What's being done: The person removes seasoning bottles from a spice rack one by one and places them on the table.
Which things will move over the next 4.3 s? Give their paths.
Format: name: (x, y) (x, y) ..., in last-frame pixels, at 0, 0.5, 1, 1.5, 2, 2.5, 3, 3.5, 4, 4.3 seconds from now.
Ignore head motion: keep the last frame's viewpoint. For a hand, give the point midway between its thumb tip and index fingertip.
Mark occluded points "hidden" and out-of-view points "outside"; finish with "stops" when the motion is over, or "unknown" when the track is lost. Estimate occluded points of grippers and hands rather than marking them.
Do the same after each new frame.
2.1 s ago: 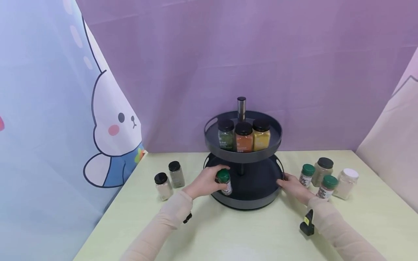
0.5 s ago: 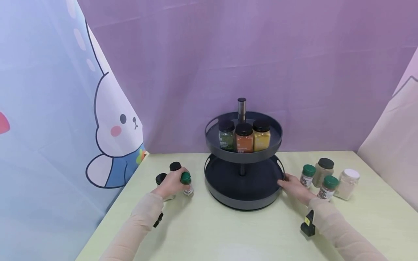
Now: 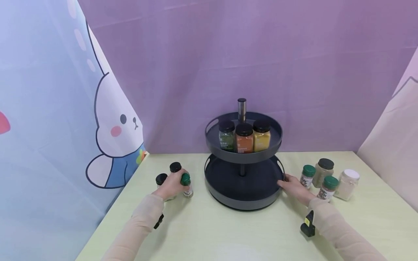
left hand: (188, 183) (188, 179) (188, 179) (186, 174) (192, 162) (202, 137) (208, 134) stops

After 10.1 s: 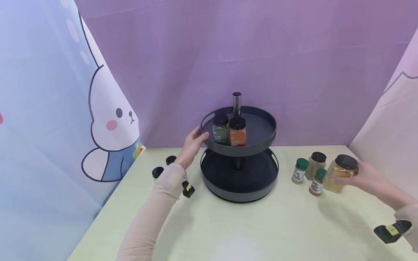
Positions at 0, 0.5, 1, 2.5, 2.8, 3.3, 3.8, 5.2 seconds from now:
yellow spice jar with black lid: (340, 173) (344, 180) (346, 188) (344, 193) (343, 193) (342, 193) (353, 187) (353, 187)
right hand: (334, 173) (342, 179) (344, 186) (341, 191) (341, 192) (341, 191) (345, 182) (272, 122)

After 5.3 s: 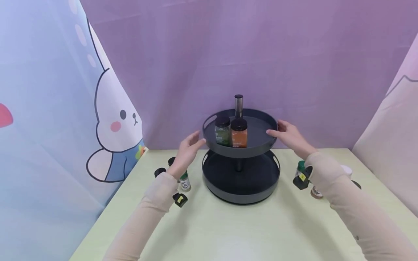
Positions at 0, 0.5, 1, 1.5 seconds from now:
left hand: (201, 135) (210, 132) (218, 128) (225, 132)

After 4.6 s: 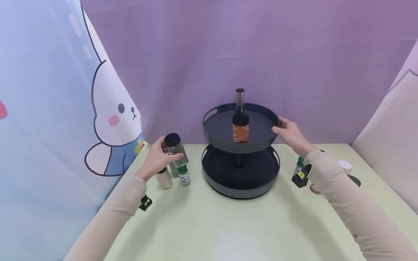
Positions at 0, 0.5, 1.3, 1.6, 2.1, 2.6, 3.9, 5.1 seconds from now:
green herb jar with black lid: (176, 150) (175, 167) (177, 176) (179, 178) (179, 180) (180, 181) stops
left hand: (178, 147) (175, 165) (177, 174) (178, 174) (179, 177) (180, 178) (181, 165) (230, 124)

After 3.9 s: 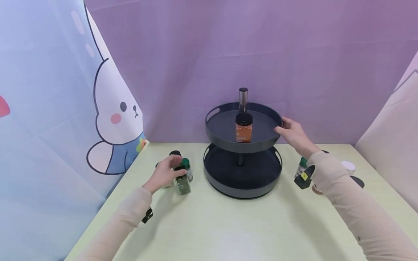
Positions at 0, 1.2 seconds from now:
left hand: (183, 164) (234, 123)

